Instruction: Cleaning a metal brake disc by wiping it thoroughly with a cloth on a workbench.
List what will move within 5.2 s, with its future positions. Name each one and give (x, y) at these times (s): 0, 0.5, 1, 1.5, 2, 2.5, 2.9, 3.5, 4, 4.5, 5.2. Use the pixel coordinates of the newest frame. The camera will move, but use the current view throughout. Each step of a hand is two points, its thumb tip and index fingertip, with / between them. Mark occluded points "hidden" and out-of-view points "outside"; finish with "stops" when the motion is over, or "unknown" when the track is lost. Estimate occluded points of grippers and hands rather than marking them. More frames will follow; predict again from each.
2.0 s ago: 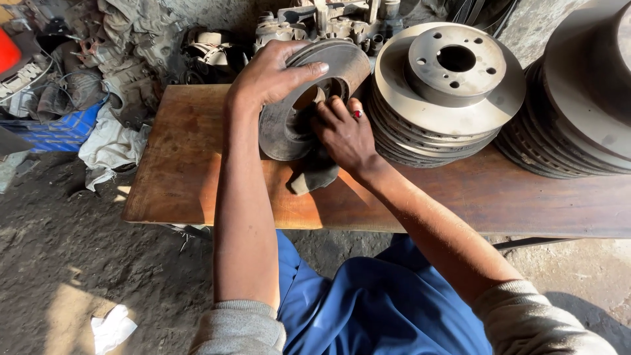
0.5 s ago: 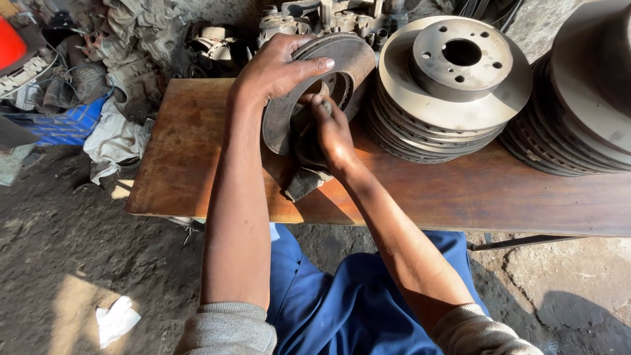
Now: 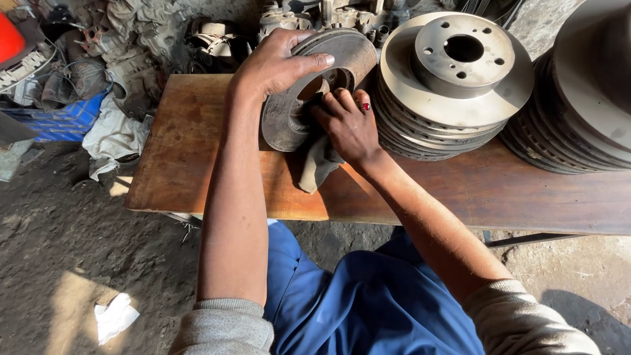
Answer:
grey cloth rag: (318, 160) (310, 159) (318, 158) (310, 149) (324, 162) (300, 158) (298, 176) (285, 149) (291, 155) (325, 155) (313, 161)
left hand: (332, 59)/(334, 47) (331, 59)/(334, 49) (331, 61)/(334, 51) (330, 62)/(333, 50) (331, 62)/(336, 50) (334, 62)/(334, 46) (332, 61)/(336, 54) (335, 54)/(321, 27) (327, 48)/(318, 35) (333, 53)/(323, 58) (327, 53)/(312, 27)
right hand: (330, 120)/(315, 109) (303, 107)/(297, 109) (323, 125)/(302, 115) (306, 120)/(298, 103) (332, 121)/(314, 115) (305, 133)/(297, 101) (266, 151)/(292, 109) (272, 106)/(300, 81) (297, 117)/(289, 97) (332, 123)/(325, 115) (315, 125)/(310, 122)

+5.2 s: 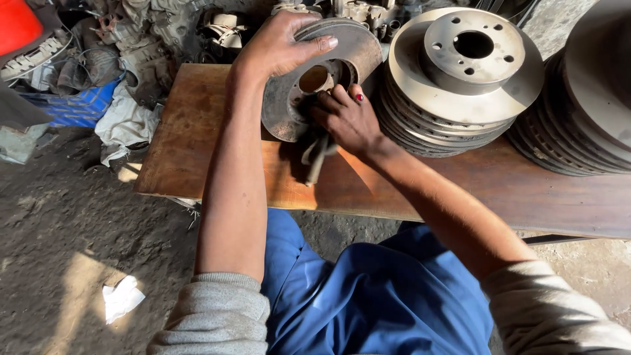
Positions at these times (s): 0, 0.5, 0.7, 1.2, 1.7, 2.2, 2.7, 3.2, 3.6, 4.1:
grey cloth rag: (317, 151) (311, 149) (303, 151) (344, 135) (340, 136) (291, 127) (312, 149) (375, 102) (311, 141) (339, 84)
left hand: (335, 42)/(320, 16) (338, 43)/(331, 31) (335, 45)/(320, 18) (337, 42)/(330, 44) (342, 41)/(328, 13) (348, 48)/(340, 21) (338, 49)/(329, 16) (341, 53)/(329, 16) (345, 47)/(340, 31) (348, 49)/(335, 14)
right hand: (321, 116)/(315, 112) (301, 102)/(295, 103) (316, 134)/(302, 98) (285, 138)/(295, 102) (273, 142)/(295, 100) (275, 114)/(297, 88) (327, 124)/(297, 102) (343, 115)/(325, 97) (315, 121)/(303, 110) (350, 96)/(338, 79)

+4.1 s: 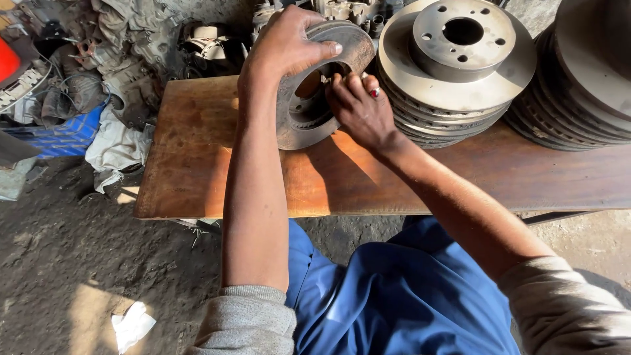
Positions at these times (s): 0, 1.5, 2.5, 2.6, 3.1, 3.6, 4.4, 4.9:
grey cloth rag: (333, 87) (331, 107) (353, 127) (356, 123) (359, 116) (318, 101) (362, 119) (346, 101)
left hand: (340, 51)/(322, 17) (345, 37)/(342, 17) (341, 22)/(334, 11) (341, 24)/(335, 16) (342, 19)/(336, 6) (336, 20)/(315, 8) (326, 24)/(317, 29) (335, 21)/(312, 15)
right hand: (346, 98)/(332, 81) (351, 93)/(347, 83) (314, 93)/(316, 60) (317, 98)/(313, 60) (317, 108)/(298, 91) (326, 114)/(315, 118) (321, 114)/(313, 64) (311, 100)/(318, 61)

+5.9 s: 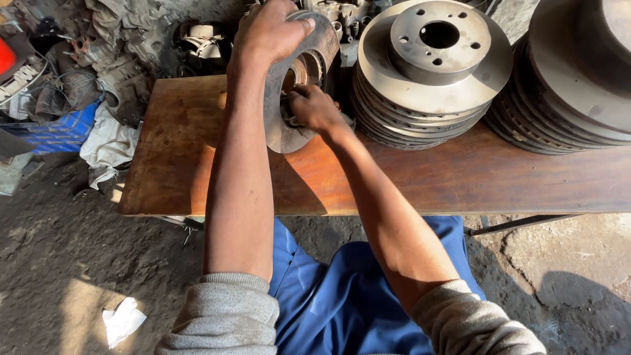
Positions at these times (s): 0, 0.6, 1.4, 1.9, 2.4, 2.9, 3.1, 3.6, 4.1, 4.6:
grey cloth rag: (293, 111) (295, 97) (294, 100) (314, 101) (298, 85) (291, 99) (309, 141) (291, 112) (296, 101) (292, 129)
left hand: (309, 24)/(307, 34) (307, 22)/(301, 10) (310, 23)/(308, 34) (311, 21)/(310, 26) (315, 22)/(312, 13) (303, 21)/(296, 2) (299, 20)/(285, 5) (300, 23)/(289, 6) (298, 25)/(288, 11) (303, 22)/(293, 5)
right hand: (291, 94)/(284, 91) (302, 74)/(297, 67) (294, 100)/(292, 95) (321, 89)/(323, 84) (308, 101)/(288, 86) (301, 113)/(277, 92) (288, 104)/(269, 86) (300, 93)/(294, 85) (302, 81)/(299, 72) (289, 89)/(280, 91)

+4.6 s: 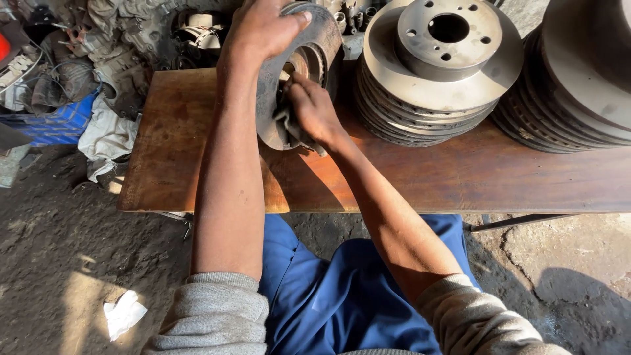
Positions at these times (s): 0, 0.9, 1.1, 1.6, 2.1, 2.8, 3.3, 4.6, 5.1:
dirty metal brake disc: (297, 75) (307, 77) (314, 77) (304, 81) (289, 65) (283, 71) (278, 83) (294, 136) (296, 137)
grey cloth rag: (295, 126) (346, 108) (349, 108) (356, 95) (363, 81) (354, 134) (354, 147) (340, 202) (341, 203)
left hand: (308, 15)/outside (310, 15)/(322, 27) (305, 18)/(317, 26) (301, 46)/(294, 46) (293, 3)/(247, 35) outside/(253, 22) (218, 38)/(239, 59) (255, 151)/(270, 194) (331, 132)/(305, 134)
right hand: (293, 85)/(283, 86) (311, 136)/(333, 105) (335, 131)/(351, 96) (339, 99)/(350, 70) (353, 80)/(361, 63) (375, 109)/(369, 118) (375, 119)/(367, 124) (330, 147)/(334, 172) (335, 154)/(339, 171)

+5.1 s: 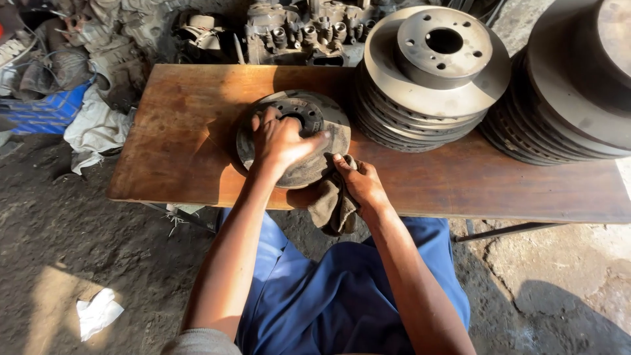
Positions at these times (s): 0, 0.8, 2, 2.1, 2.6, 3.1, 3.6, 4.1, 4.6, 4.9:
grey cloth rag: (333, 202) (400, 154) (381, 160) (378, 162) (391, 159) (371, 169) (377, 161) (391, 156) (369, 165) (371, 159)
left hand: (327, 132)/(301, 134) (323, 138)/(306, 134) (308, 125)/(304, 102) (308, 125)/(304, 102) (299, 120)/(304, 102) stops
right hand: (329, 153)/(333, 171) (417, 137)/(440, 141) (332, 187)/(330, 157) (333, 194)/(327, 166) (332, 157)/(328, 133) (312, 196)/(306, 168) (331, 169)/(319, 154) (329, 149)/(329, 132) (311, 189)/(313, 164) (321, 175)/(319, 154)

